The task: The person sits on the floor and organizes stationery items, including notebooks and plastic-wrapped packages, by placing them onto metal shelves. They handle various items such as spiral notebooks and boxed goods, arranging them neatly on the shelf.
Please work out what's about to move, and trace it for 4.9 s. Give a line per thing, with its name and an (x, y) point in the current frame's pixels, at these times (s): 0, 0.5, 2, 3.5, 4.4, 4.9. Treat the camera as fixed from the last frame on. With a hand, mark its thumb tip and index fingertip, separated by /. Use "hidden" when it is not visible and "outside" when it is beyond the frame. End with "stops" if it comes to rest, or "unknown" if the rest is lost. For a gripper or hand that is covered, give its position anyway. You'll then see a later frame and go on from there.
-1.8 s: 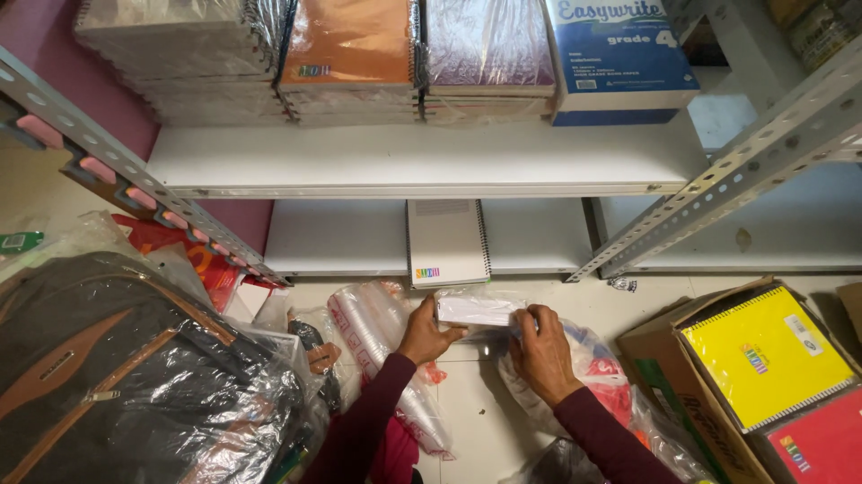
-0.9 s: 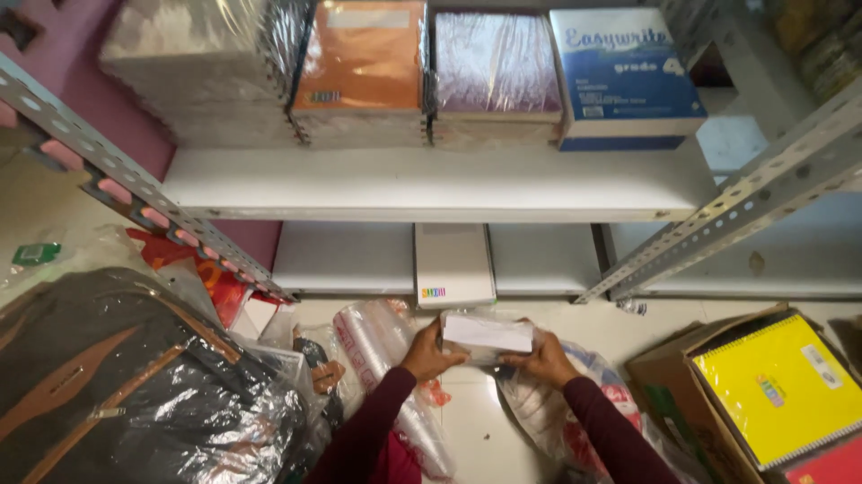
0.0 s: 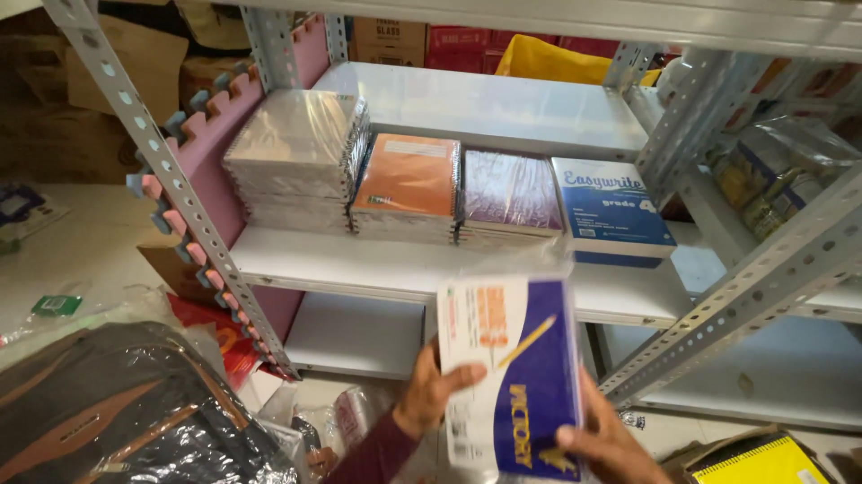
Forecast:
plastic-wrapped Victory writing pad pack: (512, 376) (541, 160) (511, 142) (503, 190) stops
white spiral notebook: (463, 348) (463, 348) (463, 348) (463, 348) (458, 368) (516, 421)
left hand: (479, 372)/(491, 337) (527, 153)/(520, 134) (515, 140)/(493, 119) (432, 366)/(425, 350) (427, 394)/(419, 382) (451, 462)/(444, 415)
right hand: (559, 432)/(554, 359) (583, 193)/(577, 178) (543, 235)/(561, 173) (498, 383)/(501, 387) (494, 393)/(495, 392) outside/(571, 454)

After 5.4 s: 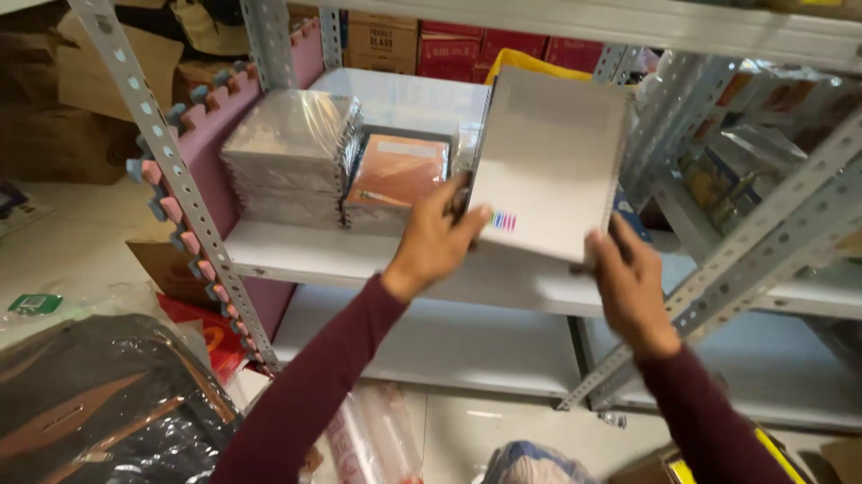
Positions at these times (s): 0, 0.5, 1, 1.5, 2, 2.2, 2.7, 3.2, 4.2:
white spiral notebook: (550, 161) (511, 141) (518, 147) (508, 146) (505, 145) (503, 144) (506, 147) (513, 151) (635, 169)
light blue spiral notebook: hidden hidden hidden hidden hidden hidden hidden (446, 135) (562, 151)
left hand: (489, 211)/(487, 186) (475, 149)/(468, 171) (464, 119)/(452, 120) (462, 146)/(462, 131) (444, 157)/(452, 169) (453, 160)/(455, 166) (454, 172)/(458, 155) (454, 173)/(459, 155) (509, 210)/(513, 165)
right hand: (596, 234)/(584, 214) (564, 157)/(547, 168) (602, 138)/(548, 148) (589, 131)/(548, 133) (550, 170)/(548, 164) (556, 159)/(553, 175) (560, 172)/(560, 183) (563, 172)/(560, 184) (681, 199)/(675, 182)

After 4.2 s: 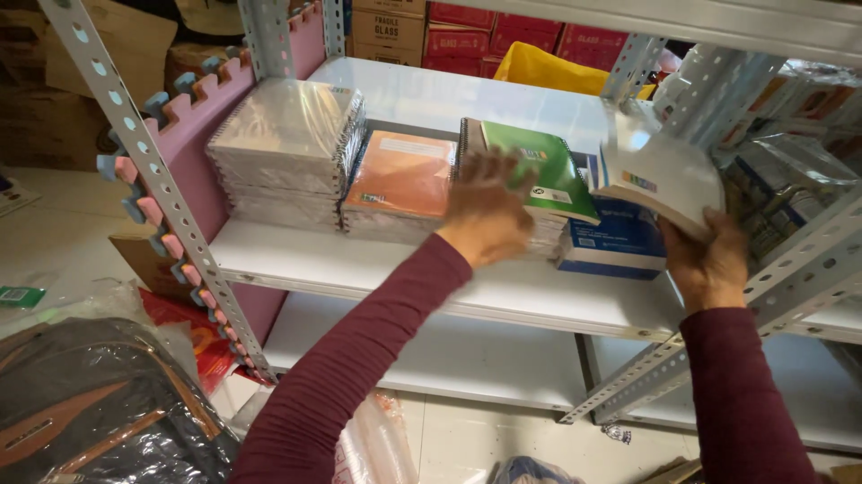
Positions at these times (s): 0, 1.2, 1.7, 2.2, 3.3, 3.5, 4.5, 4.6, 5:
white spiral notebook: (660, 175) (627, 202) (622, 199) (623, 205) (577, 137) (518, 174) (512, 200) (512, 200) hidden
green spiral notebook: (536, 168) (501, 151) (509, 155) (511, 159) (470, 85) (491, 100) (513, 152) (515, 148) (520, 152)
light blue spiral notebook: (601, 168) hidden (687, 189) (689, 193) (714, 87) (714, 87) (714, 87) (714, 87) (664, 163)
left hand: (523, 219)/(530, 170) (479, 200)/(487, 186) (469, 199)/(484, 178) (476, 164)/(463, 181) (426, 80)/(417, 53) (448, 100)/(433, 78) (469, 153)/(475, 166) (469, 146)/(472, 152) (488, 157)/(481, 171)
right hand: (709, 210)/(702, 190) (677, 230)/(686, 225) (671, 225)/(683, 228) (686, 229)/(688, 231) (622, 168)/(624, 167) (559, 179)/(565, 172) (571, 169)/(555, 182) (585, 170)/(573, 182) (631, 222)/(681, 200)

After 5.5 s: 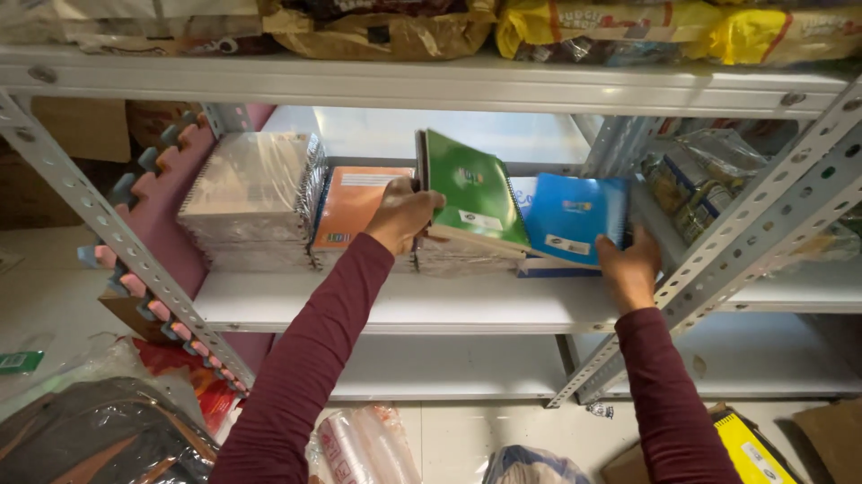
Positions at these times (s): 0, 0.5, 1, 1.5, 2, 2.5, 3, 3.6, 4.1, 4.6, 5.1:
green spiral notebook: (471, 191) (536, 179) (500, 170) (465, 168) (447, 168) (480, 172) (562, 186) (572, 208) (574, 211) (570, 206) (567, 206)
light blue spiral notebook: (576, 218) (583, 208) (577, 213) (567, 219) (604, 153) (585, 213) (562, 253) (562, 253) hidden hidden hidden
left hand: (438, 200)/(431, 208) (489, 212)/(494, 204) (468, 185)/(453, 157) (439, 188)/(429, 178) (419, 187)/(408, 175) (452, 191)/(443, 177) (536, 202)/(531, 193) (559, 212)/(554, 219) (564, 269)/(565, 209) (542, 247)/(552, 221) (454, 202)/(423, 170)
right hand: (601, 235)/(614, 233) (603, 222)/(612, 208) (599, 234)/(626, 213) (585, 249)/(620, 231) (592, 205)/(598, 208) (541, 237)/(553, 224) (633, 237)/(621, 230) (645, 234)/(622, 227) (654, 235)/(629, 219) (659, 231)/(627, 214) (630, 228)/(634, 213)

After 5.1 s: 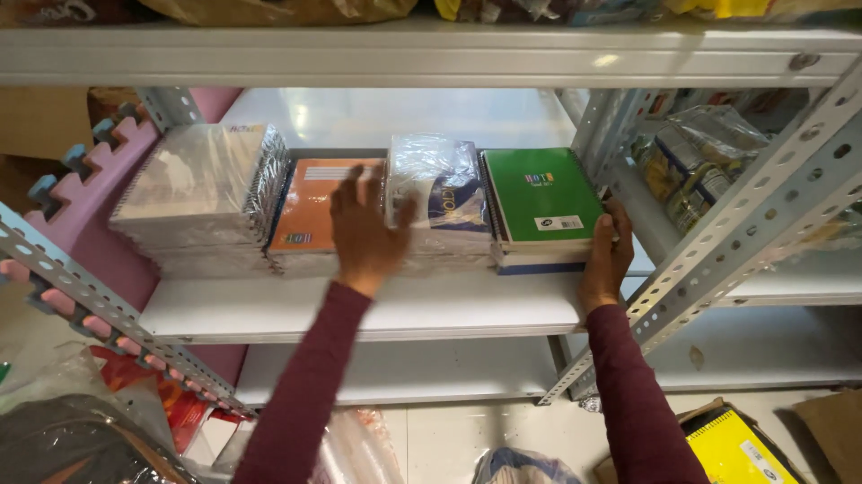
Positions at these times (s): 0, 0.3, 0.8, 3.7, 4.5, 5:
wrapped notebook pack with orange and yellow covers: (741, 450) (741, 450) (741, 450) outside outside (659, 470)
left hand: (413, 197)/(378, 164) (400, 189)/(385, 172) (400, 209)/(388, 185) unknown
right hand: (605, 217)/(611, 200) (600, 216)/(609, 200) (604, 215)/(610, 200) outside outside unknown

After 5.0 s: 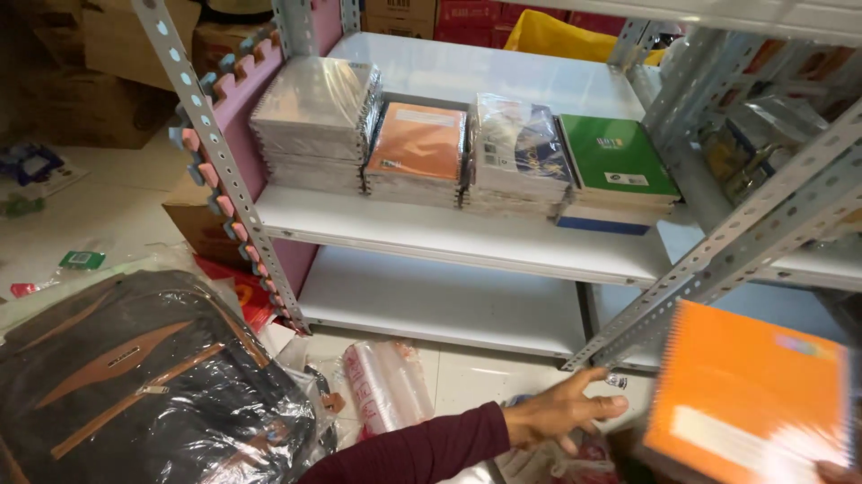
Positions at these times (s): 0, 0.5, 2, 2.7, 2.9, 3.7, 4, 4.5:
wrapped notebook pack with orange and yellow covers: (678, 390) (520, 266) (422, 131) (421, 119) (419, 117) (422, 118) (422, 118) (429, 110)
left hand: (621, 408)/(605, 370) (470, 306)/(461, 247) (403, 179)/(368, 125) (400, 166)/(378, 121) (396, 165)/(377, 121) (382, 180)/(379, 119) (381, 179)/(383, 122) (379, 169)/(382, 119)

